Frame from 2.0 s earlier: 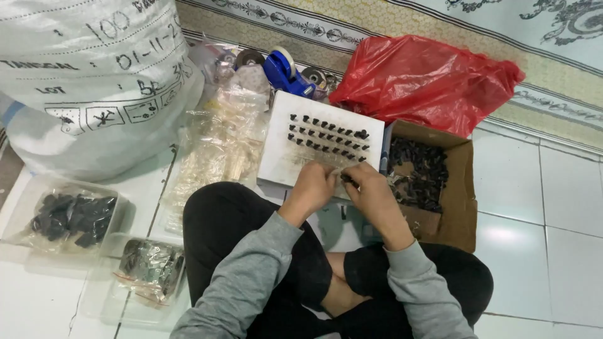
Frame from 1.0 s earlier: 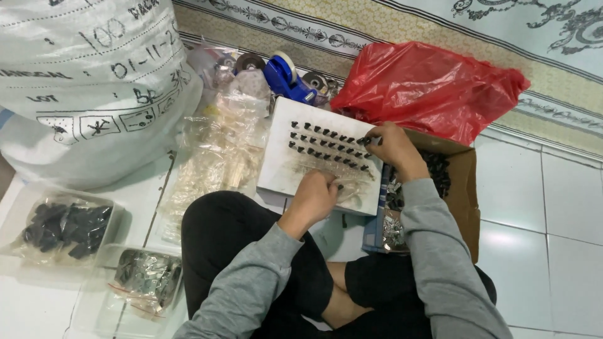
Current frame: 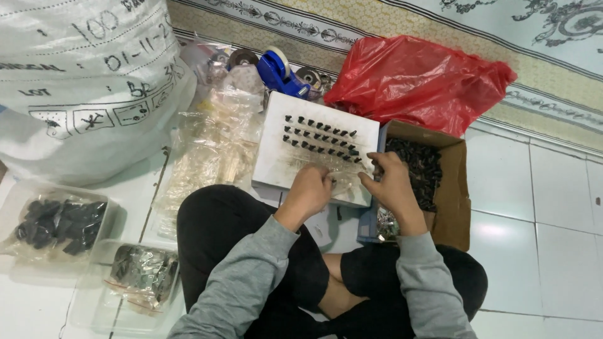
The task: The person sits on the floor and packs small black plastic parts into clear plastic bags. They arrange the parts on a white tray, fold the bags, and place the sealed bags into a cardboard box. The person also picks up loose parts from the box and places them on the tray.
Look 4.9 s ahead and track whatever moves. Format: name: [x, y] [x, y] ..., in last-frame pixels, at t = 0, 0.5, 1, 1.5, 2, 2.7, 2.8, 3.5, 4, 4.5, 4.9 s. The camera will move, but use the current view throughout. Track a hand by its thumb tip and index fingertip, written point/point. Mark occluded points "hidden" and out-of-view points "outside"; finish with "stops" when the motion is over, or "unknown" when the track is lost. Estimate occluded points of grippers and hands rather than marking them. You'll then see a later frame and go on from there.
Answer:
small clear plastic bag: [341, 180] [340, 179] [332, 181] [329, 181] [326, 174] [326, 176] [325, 175] [321, 176] stops
small black plastic part: [376, 166] [362, 159] [340, 176] hidden hidden hidden hidden hidden hidden hidden hidden
small black plastic part: [352, 134] [352, 134] [352, 134] [352, 134] [352, 134] [352, 134] [352, 134] [352, 134] [351, 132] [325, 167] hidden
left hand: [327, 178]/[327, 174] [327, 175]/[325, 170] [328, 171]/[327, 168] [332, 179]/[327, 172] [309, 167]/[309, 165] [318, 168]/[314, 167] [314, 164]/[311, 165] [309, 169]/[304, 169] [310, 165]/[306, 167] [307, 162]/[306, 165] [313, 172]/[310, 155]
right hand: [363, 174]/[368, 156] [356, 162]/[358, 154] [339, 181]/[333, 169] [336, 178]/[337, 170] [345, 176]/[346, 164] [354, 158]/[355, 149] [352, 161]/[354, 150] [362, 157]/[366, 148] [347, 135]/[345, 128] [322, 171]/[320, 160] [319, 166]/[322, 161]

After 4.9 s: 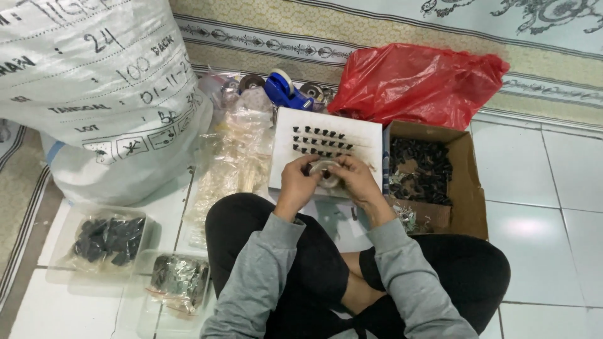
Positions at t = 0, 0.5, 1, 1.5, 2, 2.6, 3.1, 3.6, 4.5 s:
small clear plastic bag: [326, 174] [326, 178] [327, 176] [324, 177] [324, 173] [323, 171] [319, 170] [316, 167] [312, 170]
left hand: [320, 172]/[317, 158] [317, 173]/[317, 170] [314, 166]/[314, 166] [315, 165]/[314, 163] [310, 163]/[309, 161] [307, 161]/[307, 160] [306, 160]/[308, 159] [302, 159]/[303, 158] [297, 162]/[299, 162]
right hand: [325, 167]/[328, 162] [323, 180]/[331, 160] [348, 161]/[350, 143] [329, 173]/[328, 160] [352, 170]/[355, 151] [335, 158]/[338, 150] [355, 151]/[359, 139] [338, 137]/[335, 130] [347, 166]/[348, 143]

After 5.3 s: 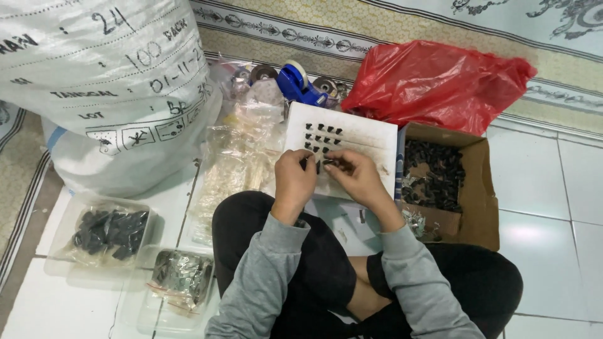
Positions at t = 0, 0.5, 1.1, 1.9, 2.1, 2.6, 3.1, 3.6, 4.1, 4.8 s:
small clear plastic bag: [320, 172] [320, 168] [319, 162] [314, 163] [314, 161] [314, 161] [307, 164] [305, 160] stops
small black plastic part: [320, 127] [320, 127] [320, 127] [320, 127] [320, 127] [320, 127] [320, 127] [320, 127] [320, 127] [328, 137]
left hand: [309, 157]/[312, 156] [300, 155]/[303, 153] [305, 150]/[307, 149] [298, 154]/[301, 154] [295, 151]/[299, 151] [296, 153]/[300, 153] [290, 153]/[293, 151] [289, 151]/[293, 150] stops
right hand: [325, 167]/[324, 153] [363, 161]/[361, 153] [338, 149]/[338, 141] [352, 145]/[354, 136] [344, 137]/[346, 121] [331, 141]/[329, 134] [335, 153]/[337, 139] [330, 144]/[330, 138] [323, 148]/[322, 141] [325, 142]/[322, 133]

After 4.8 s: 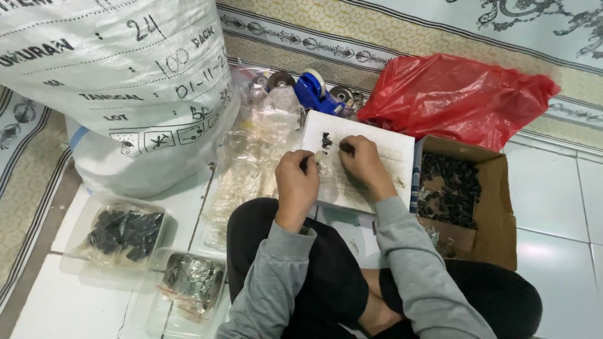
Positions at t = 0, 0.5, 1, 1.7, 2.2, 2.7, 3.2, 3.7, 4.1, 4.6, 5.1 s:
small clear plastic bag: [323, 169] [319, 176] [317, 173] [316, 171] [326, 174] [321, 172] [330, 174] [353, 192] [373, 223] [377, 206] [394, 204]
small black plastic part: [325, 136] [325, 136] [325, 136] [325, 136] [327, 138] [325, 162] hidden hidden hidden hidden hidden
small black plastic part: [345, 148] [322, 174] hidden hidden hidden hidden hidden hidden hidden hidden hidden
left hand: [308, 158]/[312, 156] [308, 167]/[311, 167] [297, 161]/[300, 159] [301, 161]/[304, 159] [310, 161]/[314, 162] [307, 159]/[311, 158] [334, 179]/[326, 158] [343, 191]/[343, 183] [376, 223]/[367, 208] [367, 208]/[358, 199] [382, 186]/[375, 178]
right hand: [342, 152]/[339, 144] [317, 179]/[310, 164] [332, 159]/[337, 145] [317, 163]/[316, 154] [323, 147]/[325, 126] [326, 162]/[322, 154] [337, 169]/[337, 163] [355, 197]/[358, 186] [377, 220]/[375, 203] [390, 196]/[387, 187] [404, 188]/[402, 178]

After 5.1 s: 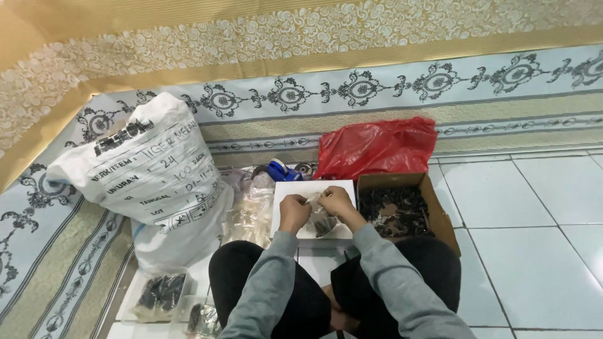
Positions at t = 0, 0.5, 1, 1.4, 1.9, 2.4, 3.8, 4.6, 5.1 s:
small clear plastic bag: [320, 216] [315, 203] [313, 198] [314, 195] [319, 206] [317, 207] [313, 204] stops
left hand: [306, 205]/[304, 203] [304, 193]/[304, 190] [303, 178]/[306, 179] [311, 194]/[312, 187] [310, 188]/[303, 188] [305, 190]/[300, 176] [326, 232]/[326, 216] [310, 234]/[316, 217] [320, 249]/[315, 211]
right hand: [320, 202]/[321, 198] [321, 192]/[319, 188] [320, 183]/[317, 178] [328, 196]/[325, 191] [333, 225]/[328, 221] [336, 220]/[330, 215] [331, 231]/[326, 225] [330, 237]/[323, 229] [331, 244]/[323, 225]

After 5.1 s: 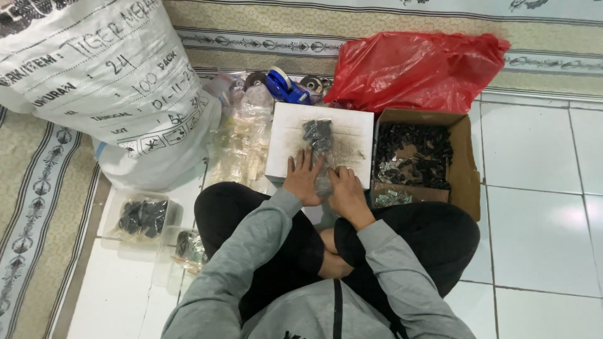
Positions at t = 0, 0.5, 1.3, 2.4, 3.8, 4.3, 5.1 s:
small clear plastic bag: [318, 146] [320, 135] [318, 140] [318, 134] stops
left hand: [323, 200]/[323, 155] [321, 183]/[323, 149] [313, 171]/[312, 174] [309, 146]/[307, 143] [337, 167]/[326, 144] stops
right hand: [336, 194]/[329, 170] [329, 197]/[326, 169] [332, 168]/[331, 162] [331, 143]/[330, 146] [290, 86]/[293, 87] [298, 93]/[299, 96] [302, 99]/[306, 102]

